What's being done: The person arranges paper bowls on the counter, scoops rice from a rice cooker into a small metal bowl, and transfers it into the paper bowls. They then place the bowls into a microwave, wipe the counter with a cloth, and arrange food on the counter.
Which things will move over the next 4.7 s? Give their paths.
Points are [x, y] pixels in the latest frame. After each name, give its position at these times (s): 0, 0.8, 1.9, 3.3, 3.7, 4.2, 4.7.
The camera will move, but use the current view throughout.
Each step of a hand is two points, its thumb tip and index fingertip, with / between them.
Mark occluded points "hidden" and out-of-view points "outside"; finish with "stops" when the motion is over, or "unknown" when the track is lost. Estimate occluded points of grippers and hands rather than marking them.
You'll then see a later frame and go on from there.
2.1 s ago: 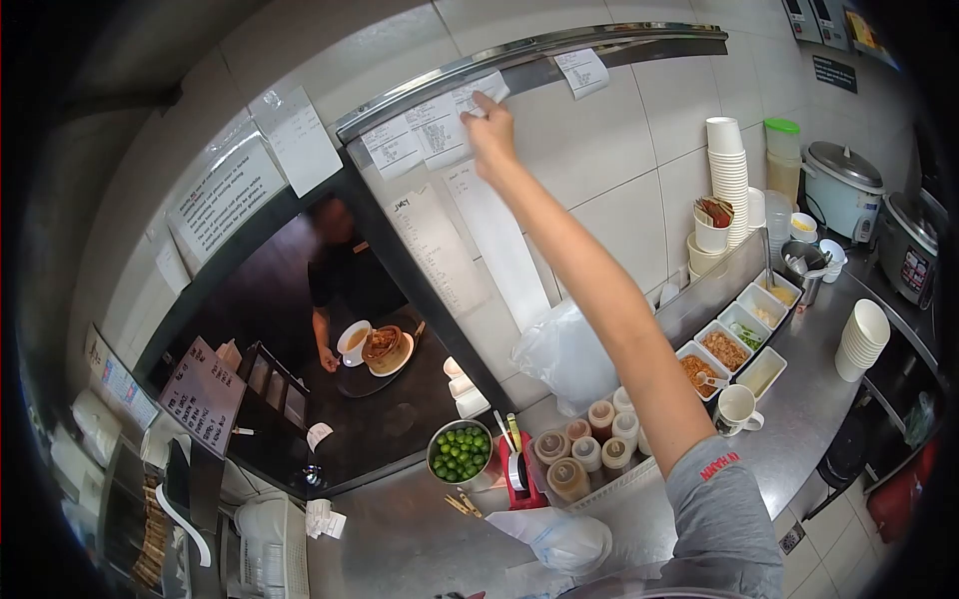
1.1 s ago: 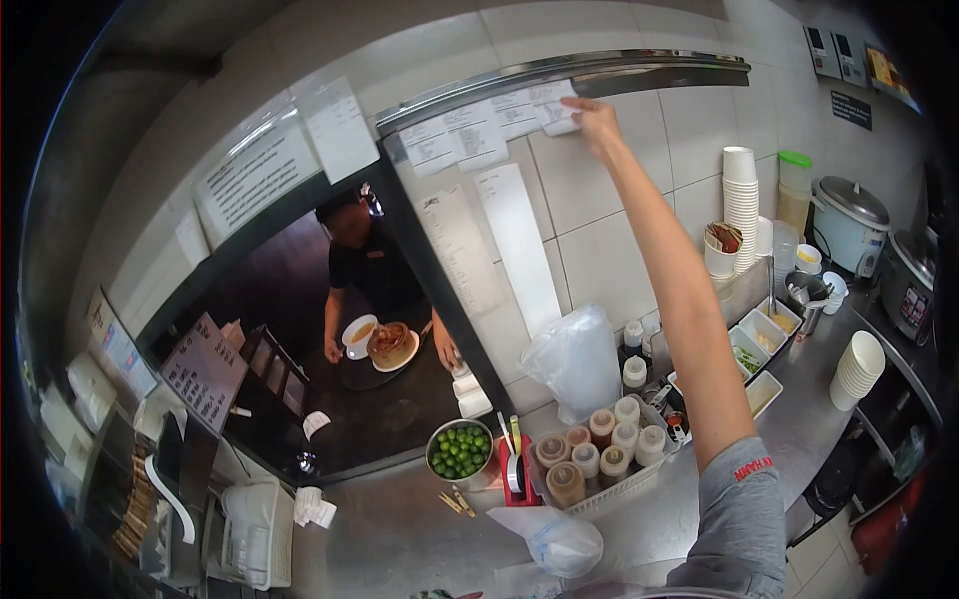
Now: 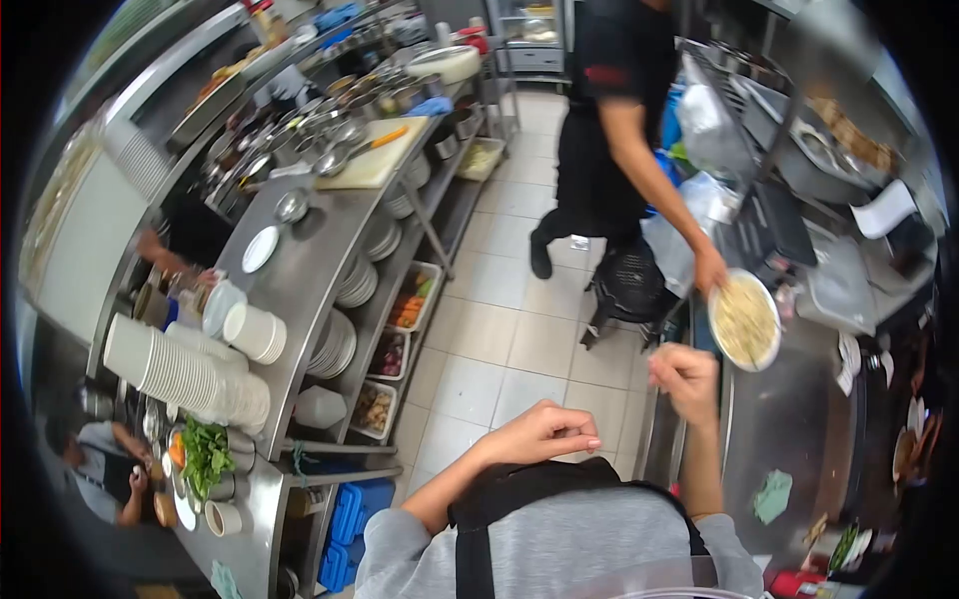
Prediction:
large white ceramic bowl: hidden hidden hidden [236, 570] [221, 558] [216, 551] [216, 551]
white oval plate: hidden [220, 304] [220, 304] [238, 287] hidden hidden hidden
left hand: [596, 445]/[587, 450] [385, 267]/[383, 264] [321, 252]/[305, 254] [255, 571]/[259, 574] [232, 559]/[241, 566] outside unknown
right hand: [649, 367]/[650, 370] [430, 281]/[425, 273] [414, 227]/[412, 221] [236, 298]/[246, 283] [187, 297]/[197, 300] [140, 361]/[140, 366] [135, 507]/[134, 510]

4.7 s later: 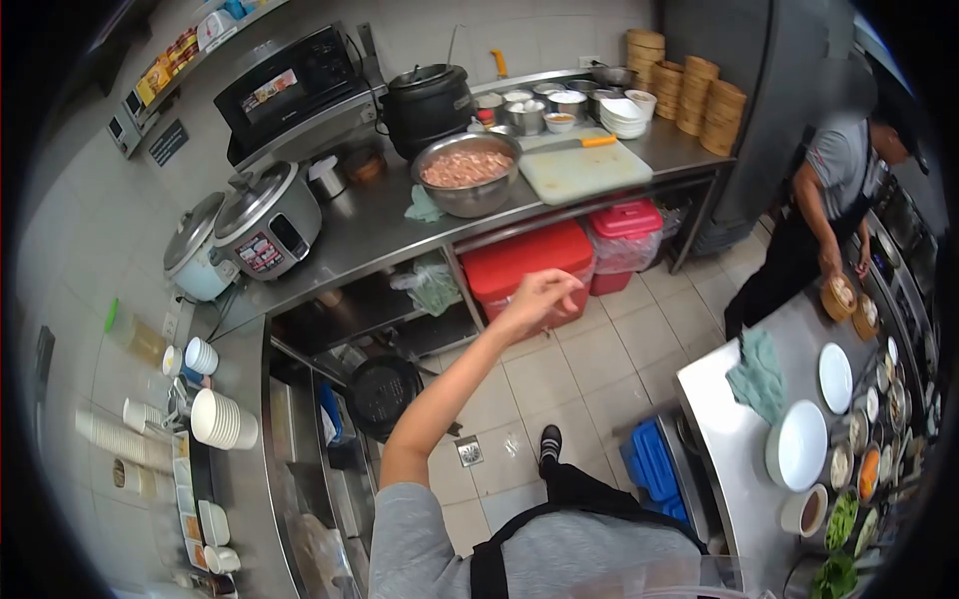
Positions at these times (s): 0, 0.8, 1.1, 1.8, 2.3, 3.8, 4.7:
large white ceramic bowl: [797, 445] [797, 445] [797, 445] [797, 445] [797, 445] [828, 423] [832, 480]
white oval plate: hidden hidden hidden hidden [620, 211] [793, 379] [868, 464]
short white paper slip: [322, 168] [320, 157] [323, 160] [329, 167] [337, 128] hidden hidden
left hand: [549, 267]/[556, 271] [333, 162]/[330, 165] [336, 156]/[324, 156] [318, 161]/[315, 163] [329, 137]/[330, 136] [789, 355]/[799, 347] [891, 419]/[900, 412]

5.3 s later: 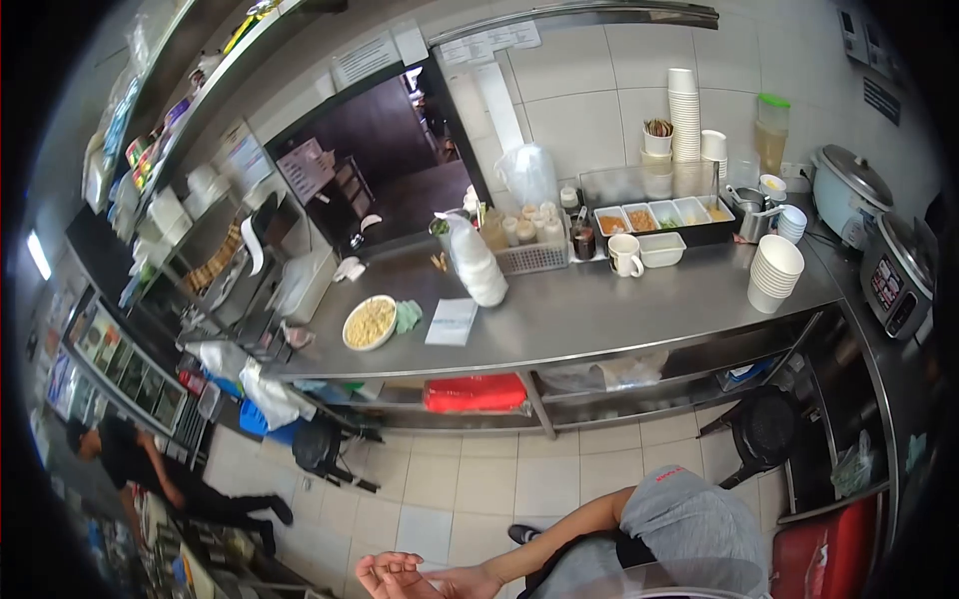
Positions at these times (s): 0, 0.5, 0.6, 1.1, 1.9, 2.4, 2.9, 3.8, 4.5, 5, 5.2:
white bowl of fried rice: [370, 322] [370, 322] [370, 322] [356, 323] [345, 311] stops
wooden clothespin: hidden hidden hidden hidden [248, 250] [249, 247] [325, 264] [353, 283] stops
long printed receipt: [252, 244] [252, 244] [252, 244] [252, 244] [252, 244] [252, 244] [252, 244] [252, 244] [239, 235] [229, 219] [230, 221]
left hand: [381, 574]/[366, 556] [346, 386]/[350, 385] [360, 364]/[367, 366] [340, 341]/[339, 338] [237, 251]/[236, 255] [240, 243]/[241, 245] [280, 259]/[278, 252] [237, 239]/[237, 242] [227, 222]/[231, 220] stops
right hand: [415, 574]/outside [377, 366]/[380, 371] [377, 357]/[382, 361] [379, 329]/[382, 331] [361, 267]/[366, 265] [381, 281]/[385, 279] [296, 258]/[288, 243] [328, 258]/[323, 242] [256, 209]/[259, 205] [259, 206]/[260, 206] [264, 211]/[259, 209]

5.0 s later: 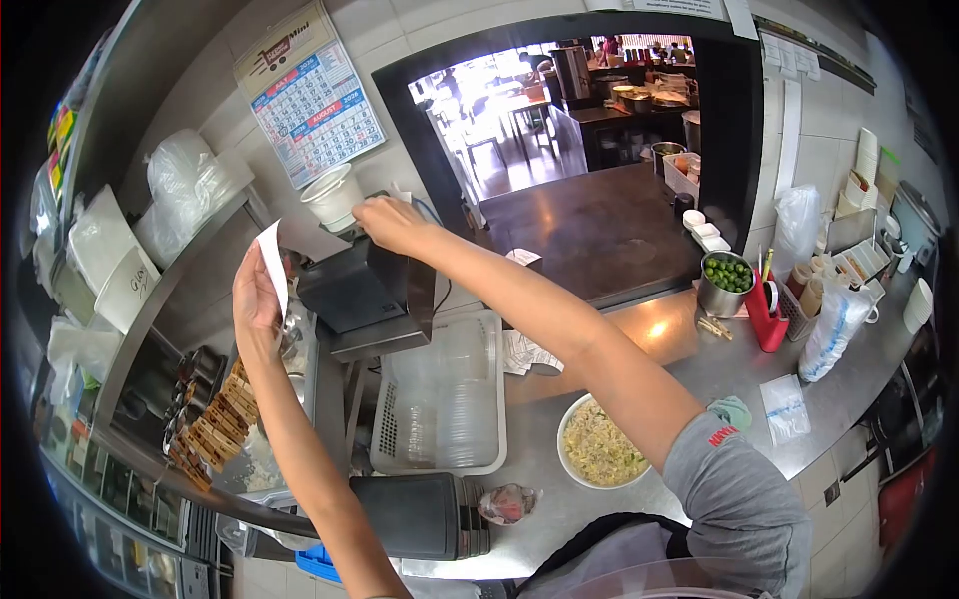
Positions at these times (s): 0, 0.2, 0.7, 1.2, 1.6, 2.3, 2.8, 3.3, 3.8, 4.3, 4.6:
long printed receipt: [276, 262] [284, 268] [297, 245] [240, 223] [402, 260] hidden hidden hidden hidden hidden hidden
left hand: [255, 242]/[269, 235] [272, 262]/[286, 253] [266, 215]/[269, 208] [223, 219]/[204, 219] [384, 221]/[386, 187] [390, 227]/[393, 208] [847, 330]/[867, 319] unknown
right hand: [366, 225]/[364, 224] [390, 238]/[366, 232] [682, 369]/[679, 326] [864, 413]/[880, 389] [869, 400]/[884, 377] [908, 410]/[921, 390] unknown

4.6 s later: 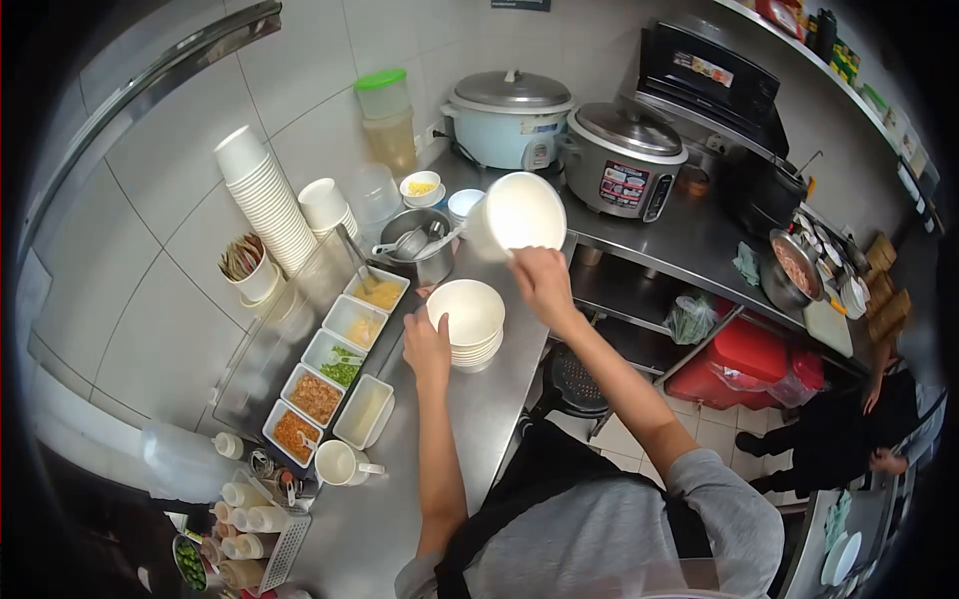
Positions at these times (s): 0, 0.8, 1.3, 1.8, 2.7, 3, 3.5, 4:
white paper bowl: [491, 228] [512, 269] [512, 269] [500, 252] [485, 250] stops
white paper bowl: hidden hidden hidden hidden [432, 293] [474, 266] [500, 285] [535, 268]
white paper bowl: hidden hidden hidden hidden [475, 252] [475, 252] [475, 252] [457, 266]
white paper bowl: hidden hidden hidden hidden [438, 318] [476, 294] [502, 343] [502, 343]
white paper bowl: [466, 313] [428, 402] [431, 385] [422, 379] stops
white paper bowl: hidden hidden hidden hidden [428, 464] [429, 444] [483, 407] [483, 407]
white paper bowl: hidden [460, 320] [460, 320] [446, 298] [402, 475] [402, 477] [414, 466] [420, 422]
left hand: [438, 323]/[423, 309] [397, 386]/[388, 385] [417, 355]/[400, 362] [413, 294]/[403, 297] [401, 508]/[394, 516] [388, 500]/[392, 512] [461, 430]/[454, 437] [461, 318]/[455, 319]
right hand: [516, 266]/[513, 254] [537, 223]/[534, 221] [535, 226]/[527, 212] [478, 251]/[468, 243] [444, 264]/[439, 257] [474, 231]/[474, 229] [520, 257]/[515, 249] [559, 257]/[555, 246]

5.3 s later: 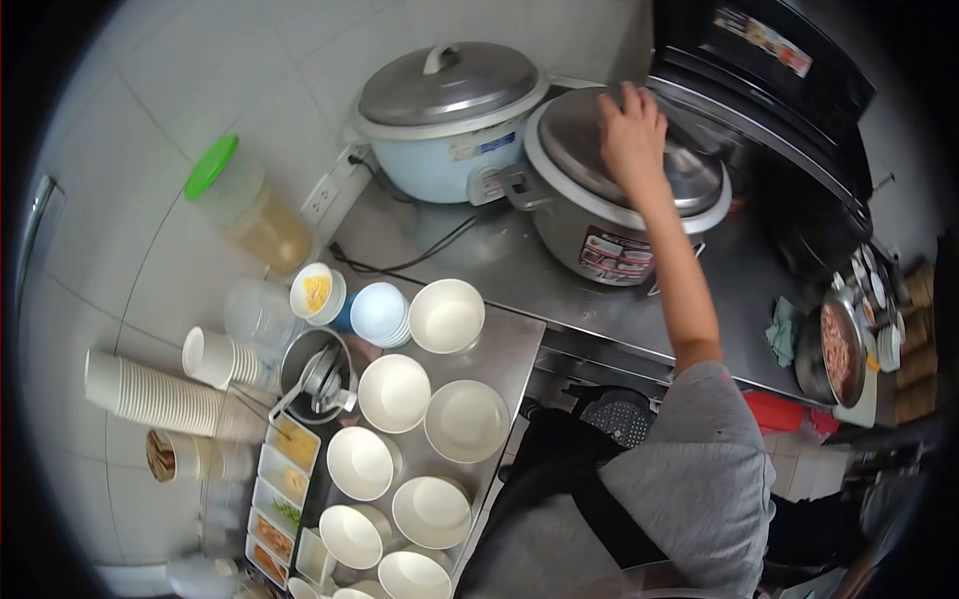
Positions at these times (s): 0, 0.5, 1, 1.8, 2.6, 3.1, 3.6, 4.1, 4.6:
white slotted rice paddle: [336, 395] [336, 395] [336, 395] [336, 395] [332, 399] [283, 345] [655, 131] [632, 135] [587, 126]

